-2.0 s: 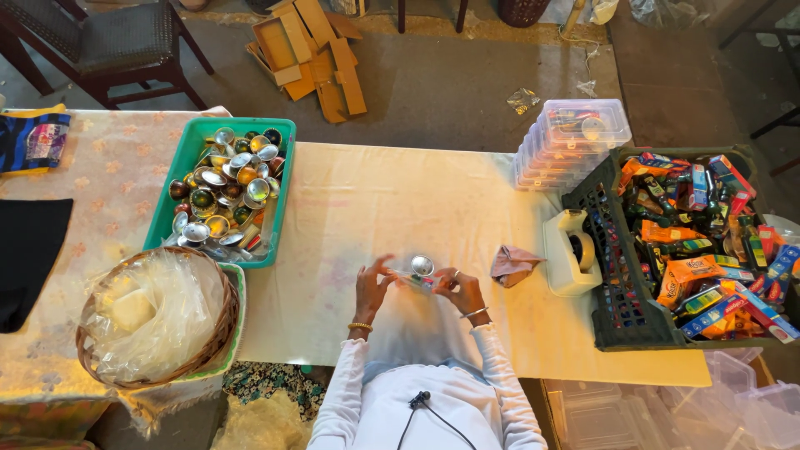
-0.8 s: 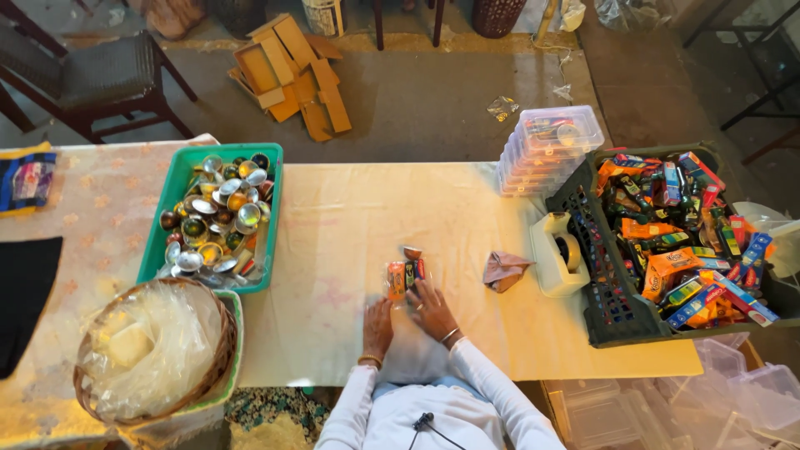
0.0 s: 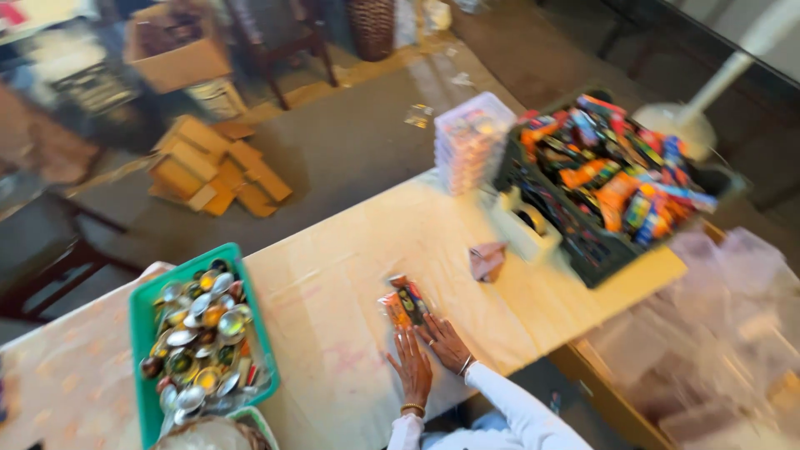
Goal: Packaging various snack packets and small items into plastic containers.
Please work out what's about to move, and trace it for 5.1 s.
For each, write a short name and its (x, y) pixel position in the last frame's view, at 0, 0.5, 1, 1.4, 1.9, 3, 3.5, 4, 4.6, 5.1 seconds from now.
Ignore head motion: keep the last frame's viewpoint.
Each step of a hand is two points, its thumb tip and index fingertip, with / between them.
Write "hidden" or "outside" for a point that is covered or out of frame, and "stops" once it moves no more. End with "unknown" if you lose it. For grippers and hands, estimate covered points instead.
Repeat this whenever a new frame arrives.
clear-wrapped bundle of snack packets: (405, 307) (405, 307) (405, 307) (405, 307) (405, 307) (405, 307) (403, 318) (409, 307) (406, 308) (468, 266)
clear plastic container with hinged lid: hidden hidden hidden (702, 254) (766, 213) (351, 356) (353, 352) (359, 350) (362, 350) (418, 325)
left hand: (425, 353)/(408, 327) (408, 343)/(380, 334) (418, 333)/(390, 328) (415, 325)/(390, 313) (439, 326)/(415, 311) (346, 374)/(349, 364) (348, 378)/(357, 365) (353, 373)/(359, 364) (352, 371)/(359, 363) (393, 332)/(394, 347)
right hand: (429, 342)/(415, 324) (512, 309)/(507, 295) (613, 189)/(629, 170) (618, 163)/(632, 146) (579, 178)/(591, 167) (433, 346)/(444, 353) (428, 322)/(427, 327) (430, 309)/(438, 304) (422, 307)/(427, 300) (480, 264)/(495, 249)

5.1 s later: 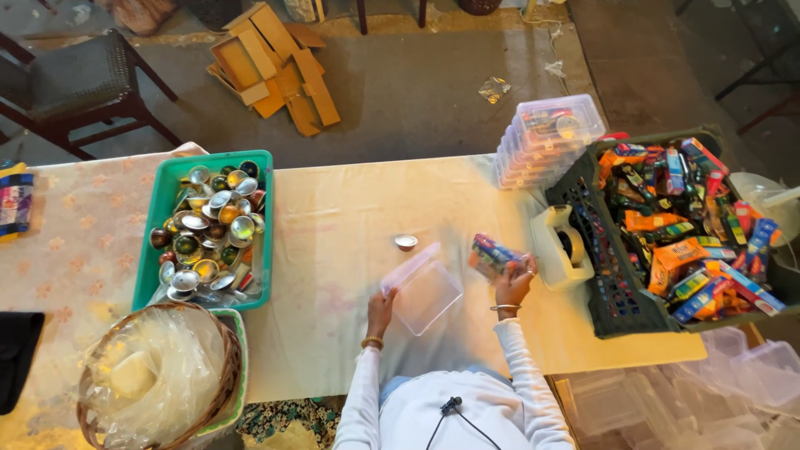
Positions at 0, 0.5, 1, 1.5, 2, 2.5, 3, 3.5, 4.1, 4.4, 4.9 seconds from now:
clear-wrapped bundle of snack packets: (498, 257) (470, 259) (422, 282) (417, 284) (417, 282) (419, 284) (423, 280) (418, 283) (425, 284) (411, 286) (386, 286)
clear plastic container with hinged lid: (421, 290) (419, 271) (416, 264) (416, 266) (415, 262) (416, 263) (419, 259) (419, 261) (421, 265) (414, 267) (382, 272)
left hand: (396, 286)/(391, 299) (404, 289)/(373, 281) (400, 297)/(390, 281) (409, 294)/(392, 268) (407, 300)/(398, 272) (409, 302)/(411, 273) (404, 294)/(404, 263) (409, 296)/(392, 276) (427, 310)/(421, 290) (414, 312)/(409, 293) (392, 317)/(388, 297)
right hand: (507, 260)/(528, 253) (492, 249)/(503, 239) (440, 258)/(441, 255) (435, 264)/(440, 260) (432, 296)/(425, 274) (433, 295)/(426, 271) (439, 295)/(434, 268) (435, 283)/(432, 257) (435, 279)/(437, 273) (460, 262)/(461, 258) (412, 236)/(404, 223)

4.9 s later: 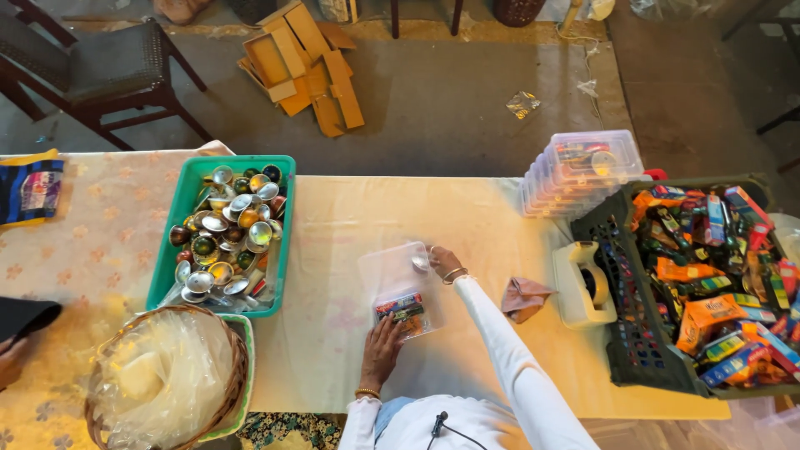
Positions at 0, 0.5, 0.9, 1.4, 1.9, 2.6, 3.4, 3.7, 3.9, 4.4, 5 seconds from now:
clear-wrapped bundle of snack packets: (401, 314) (404, 306) (424, 288) (424, 288) (424, 293) (425, 291) (428, 300) (428, 287) stops
small silver foil cup: (420, 262) (436, 272) (481, 275) (456, 294) (456, 291) (457, 290) (458, 292) (458, 292) (458, 292) (451, 289) (452, 288)
clear plastic container with hinged lid: (398, 294) (406, 289) (424, 271) (425, 267) (426, 271) (426, 270) (434, 291) (434, 287) (433, 283) stops
left hand: (403, 341)/(401, 320) (404, 332)/(403, 313) (420, 314)/(425, 295) (429, 321)/(432, 298) (457, 321)/(460, 288) (456, 326)/(456, 285) (457, 324)/(457, 289) (459, 323)/(454, 299) (443, 304)/(441, 295) (408, 300)/(395, 291) (408, 299)/(399, 293)
right hand: (430, 258)/(424, 244) (434, 278)/(443, 270) (485, 275)/(497, 277) (458, 291)/(468, 288) (459, 286)/(467, 289) (457, 290)/(467, 288) (475, 257)/(457, 258) (460, 275)/(469, 260) (462, 283)/(471, 273) (458, 287)/(463, 281) (457, 289)/(465, 289)

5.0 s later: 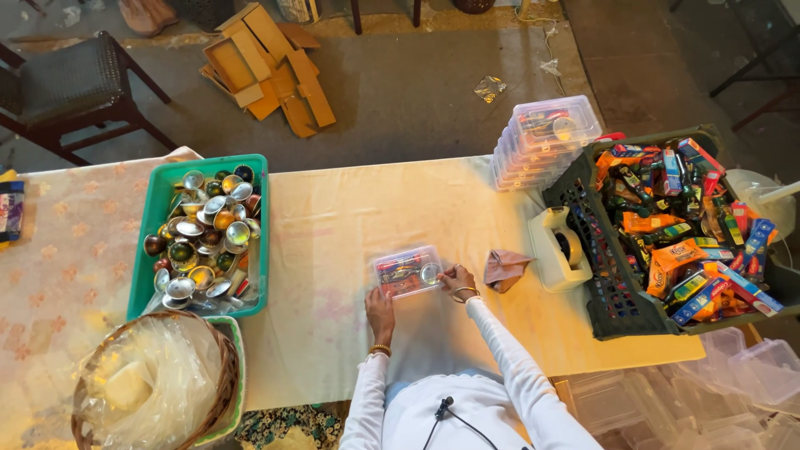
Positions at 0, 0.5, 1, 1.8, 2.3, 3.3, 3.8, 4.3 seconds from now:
clear-wrapped bundle of snack packets: (401, 273) (406, 269) (432, 250) (555, 123) (555, 117) (547, 112) stops
small silver foil cup: (430, 273) (435, 269) (459, 235) (588, 125) (589, 120) (578, 115) stops
clear plastic container with hinged lid: (408, 273) (413, 269) (437, 247) (565, 123) (565, 118) (555, 114) stops
left hand: (389, 290)/(380, 284) (395, 289)/(385, 282) (391, 294)/(405, 292) (400, 300)/(407, 296) (401, 300)/(409, 296) (396, 298)/(402, 293) (399, 303)/(405, 300) (401, 305)/(408, 303)
right hand: (437, 274)/(445, 274) (444, 275)/(445, 280) (452, 250)/(452, 257) (564, 139)/(565, 138) (557, 142)/(562, 139) (647, 234)/(654, 218) (650, 221)/(655, 210) (615, 223)/(624, 209)

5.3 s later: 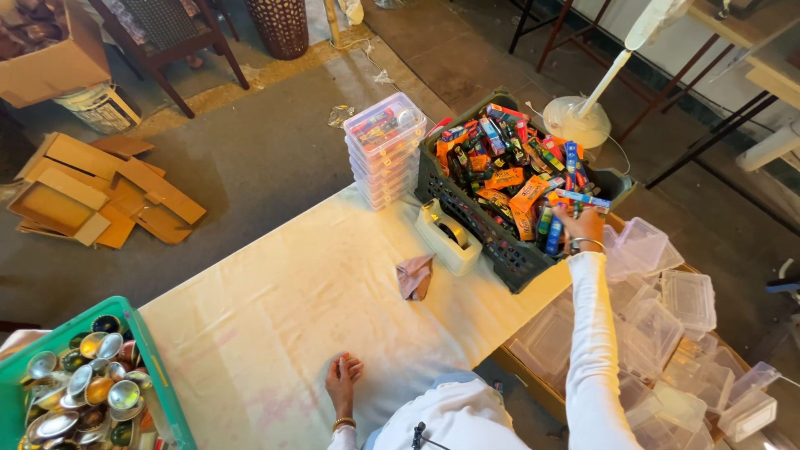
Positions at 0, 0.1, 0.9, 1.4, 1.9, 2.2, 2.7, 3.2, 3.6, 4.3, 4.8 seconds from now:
long blue snack packet: (554, 235) (551, 236) (371, 338) (348, 340) (341, 337) (334, 310) (346, 323) (355, 340) (353, 335) (339, 317) (350, 318)
black and green snack packet: (544, 224) (541, 223) (374, 328) (346, 354) stops
small orange snack packet: hidden (557, 212) (419, 282) (348, 318) (329, 337) stops
pinkish-brown cloth: (414, 276) (414, 276) (414, 276) (414, 276) (405, 279) (350, 320) (347, 296) (348, 310) (351, 312) (361, 319) (353, 304)
left hand: (341, 357)/(347, 352) (341, 357)/(348, 352) (341, 352)/(351, 349) (354, 356)/(345, 350) (345, 352)/(344, 348) (339, 330)/(335, 323) (358, 337)/(348, 327) (354, 336)/(361, 334) (364, 343)/(378, 346) (346, 327)/(351, 327) (350, 334)/(351, 331)
right hand: (558, 207)/(584, 206) (545, 209)/(570, 207) (362, 316)/(368, 313) (377, 291)/(390, 270) (405, 276)/(411, 274) (348, 312)/(352, 306) (346, 287)/(354, 268) (347, 296)/(351, 293) (353, 287)/(356, 299) (365, 291)/(358, 300) (354, 285)/(350, 287)

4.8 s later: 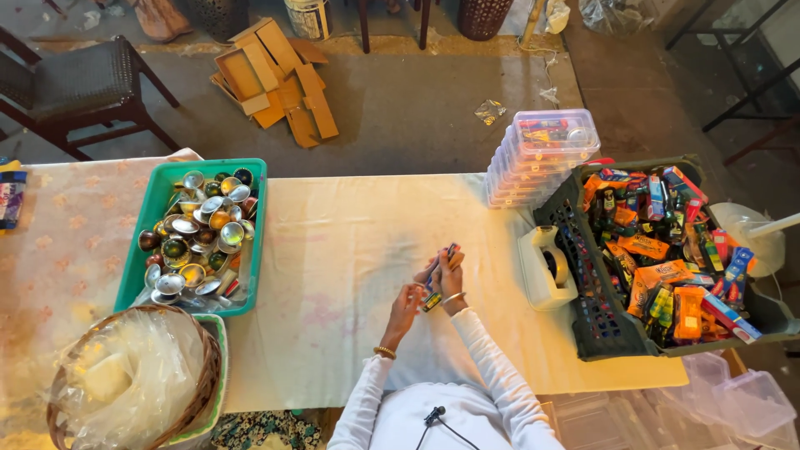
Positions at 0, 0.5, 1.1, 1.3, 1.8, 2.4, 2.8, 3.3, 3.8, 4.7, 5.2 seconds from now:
long blue snack packet: (432, 275) (425, 292) (428, 291) (432, 292) (430, 285) (442, 290) (429, 293) (436, 289) (404, 292) (428, 290) (441, 275)
pinkish-brown cloth: (438, 266) (438, 273) (445, 267) (447, 269) (447, 267) (453, 268) (446, 272) (450, 273) (404, 262) (432, 268) (457, 269)
left hand: (419, 290)/(420, 289) (423, 299)/(431, 310) (431, 300)/(424, 306) (430, 299)/(425, 317) (436, 298)/(424, 296) (427, 295)/(430, 317) (429, 294)/(436, 307) (437, 301)/(429, 302) (412, 287)/(411, 291) (437, 306)/(421, 275) (436, 296)/(435, 304)
right hand: (444, 251)/(439, 252) (442, 255)/(437, 258) (438, 258)/(444, 260) (441, 258)/(444, 263) (445, 257)/(441, 261) (468, 252)/(456, 262) (432, 269)/(432, 267) (455, 264)/(451, 261) (411, 276)/(408, 259) (430, 267)/(428, 253) (469, 255)/(443, 252)

